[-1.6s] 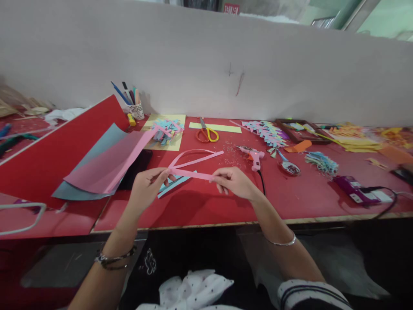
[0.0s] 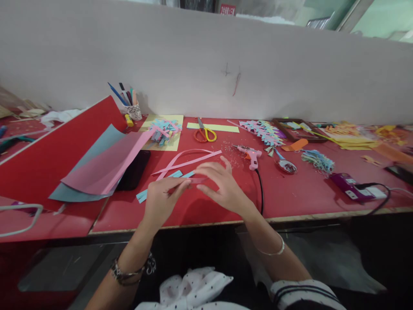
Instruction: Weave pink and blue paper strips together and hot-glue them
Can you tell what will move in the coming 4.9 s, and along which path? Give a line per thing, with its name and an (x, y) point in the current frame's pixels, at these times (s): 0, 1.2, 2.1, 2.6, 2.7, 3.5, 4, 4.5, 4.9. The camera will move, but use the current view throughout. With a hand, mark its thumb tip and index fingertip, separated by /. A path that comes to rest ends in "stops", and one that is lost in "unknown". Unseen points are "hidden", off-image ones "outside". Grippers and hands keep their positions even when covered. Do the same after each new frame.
pink paper strip: (192, 181) (188, 178) (195, 191) (192, 180) (192, 179) (191, 178) stops
pink paper strip: (181, 153) (181, 153) (176, 156) (197, 125) (206, 122) (205, 174) (208, 184) (207, 183) (203, 192)
left hand: (190, 180)/(192, 186) (161, 183)/(163, 188) (182, 201)/(188, 193) (179, 187)/(181, 184) (180, 186)/(180, 183) (203, 178)/(201, 173) (203, 189)/(196, 195) (195, 189)/(190, 197) (198, 191)/(197, 199)
right hand: (199, 183)/(194, 175) (210, 175)/(215, 182) (190, 152)/(185, 148) (209, 122)/(200, 120) (218, 119)/(208, 114) (211, 171)/(206, 170) (210, 185)/(214, 187) (218, 181)/(223, 186) (203, 190)/(206, 196)

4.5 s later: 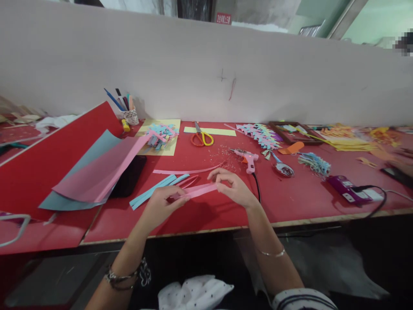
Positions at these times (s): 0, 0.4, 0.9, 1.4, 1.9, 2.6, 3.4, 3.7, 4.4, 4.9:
pink paper strip: (200, 190) (196, 200) (195, 204) (193, 195) (196, 199) (194, 192) (191, 190) (192, 187) (194, 184) (195, 190)
left hand: (190, 195)/(186, 204) (193, 197)/(192, 205) (194, 203)/(193, 210) (186, 198)/(188, 201) (191, 196)/(193, 187) (190, 192)/(191, 196) (182, 186)/(180, 190) (176, 186)/(175, 188) (171, 185)/(169, 190) (173, 195)/(172, 200)
right hand: (214, 186)/(219, 191) (198, 196)/(201, 202) (193, 208)/(195, 207) (197, 196)/(208, 204) (192, 201)/(210, 204) (192, 194)/(196, 200) (201, 189)/(201, 194) (210, 185)/(213, 193) (219, 179)/(217, 182) (220, 184)/(222, 190)

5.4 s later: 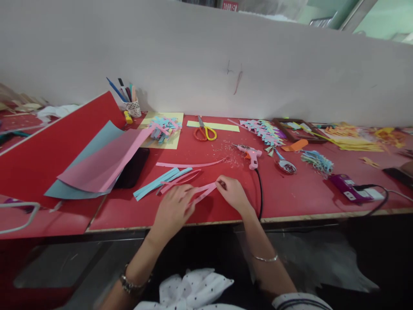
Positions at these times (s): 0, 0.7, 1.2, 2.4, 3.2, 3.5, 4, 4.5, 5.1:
pink paper strip: (179, 180) (179, 180) (179, 180) (179, 180) (180, 154) (180, 148) stops
pink paper strip: (204, 190) (202, 190) (200, 188) (185, 185) (185, 160) hidden hidden hidden hidden
pink paper strip: (192, 165) (192, 165) (192, 165) (194, 167) (199, 140) (188, 168) (194, 157) (196, 159) (197, 161)
left hand: (192, 199)/(196, 190) (203, 189)/(200, 200) (190, 194)/(181, 208) (170, 194)/(169, 186) (186, 175)/(188, 172) (204, 179)/(207, 162) (194, 155)/(193, 155) (192, 155)/(190, 161) (196, 163)/(193, 163)
right hand: (216, 183)/(216, 188) (202, 185)/(208, 196) (213, 176)/(220, 187) (196, 165)/(193, 166) (201, 148)/(203, 151) (199, 174)/(203, 180) (204, 163)/(207, 162) (203, 163)/(203, 166) (199, 167)/(200, 173)

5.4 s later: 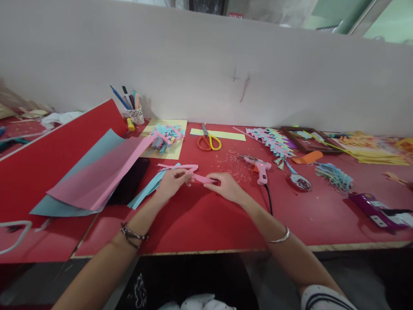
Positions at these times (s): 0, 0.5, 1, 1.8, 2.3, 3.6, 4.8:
pink paper strip: (201, 178) (203, 174) (202, 165) (205, 163) (214, 169) (196, 203) (175, 223)
blue paper strip: hidden hidden hidden hidden hidden (161, 181) (172, 178)
pink paper sheet: (97, 176) (97, 176) (97, 176) (97, 176) (97, 176) (82, 174) (79, 177)
blue paper sheet: (83, 163) (83, 163) (83, 163) (83, 163) (83, 163) (66, 170) (61, 210)
left hand: (194, 173)/(192, 181) (191, 169)/(190, 174) (184, 164)/(184, 167) (186, 164)/(186, 169) (178, 161)/(179, 171) (150, 174)/(136, 163) (185, 198)/(189, 196)
right hand: (204, 184)/(204, 187) (215, 178)/(212, 184) (220, 167)/(219, 174) (229, 158)/(228, 171) (236, 156)/(238, 171) (207, 182)/(212, 192) (175, 166)/(172, 168)

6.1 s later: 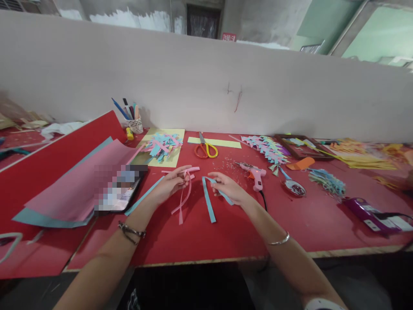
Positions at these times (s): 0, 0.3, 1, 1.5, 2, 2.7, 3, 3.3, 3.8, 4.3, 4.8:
pink paper strip: (184, 194) (179, 196) (181, 198) (182, 197) (191, 188) (202, 174) (205, 176) (201, 174) (198, 173) (192, 180) (191, 179)
blue paper strip: (206, 189) (209, 190) (218, 168) (224, 170) (229, 168) (242, 164) (228, 169) (227, 173) (206, 188) (199, 185) (197, 189)
left hand: (184, 182)/(192, 168) (187, 180)/(195, 177) (192, 177)/(197, 179) (187, 174)/(192, 176) (188, 173)/(190, 173) (199, 187)/(206, 189) (202, 188)/(208, 180) (203, 191)/(205, 170) (202, 190)/(202, 170) (197, 182)/(198, 172) (202, 185)/(200, 172)
right hand: (211, 186)/(207, 177) (212, 177)/(210, 182) (220, 171)/(214, 179) (222, 167)/(214, 173) (231, 172)/(220, 187) (249, 173)/(236, 191) (233, 182)/(221, 203) (230, 184)/(222, 208) (205, 191)/(206, 217) (211, 179)/(205, 195) (200, 191)/(196, 186)

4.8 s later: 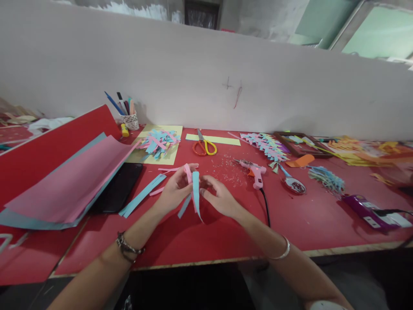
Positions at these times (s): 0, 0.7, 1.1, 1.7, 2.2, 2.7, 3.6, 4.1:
pink paper strip: (189, 177) (190, 176) (193, 179) (195, 170) (195, 176) (196, 170) (199, 177) (202, 181)
blue paper strip: (196, 187) (194, 189) (200, 188) (198, 188) (194, 185) (191, 187) (196, 195) (193, 187)
left hand: (201, 183)/(199, 169) (197, 180)/(196, 165) (202, 187)/(202, 167) (198, 180)/(197, 180) (198, 179)/(191, 187) (199, 179)/(195, 189) (205, 190)/(203, 194) (200, 179)/(196, 182)
right hand: (199, 190)/(194, 184) (191, 204)/(189, 200) (190, 200)/(198, 201) (204, 188)/(212, 192) (202, 192)/(203, 192) (206, 180)/(204, 191) (198, 190)/(193, 182) (202, 181)/(201, 194)

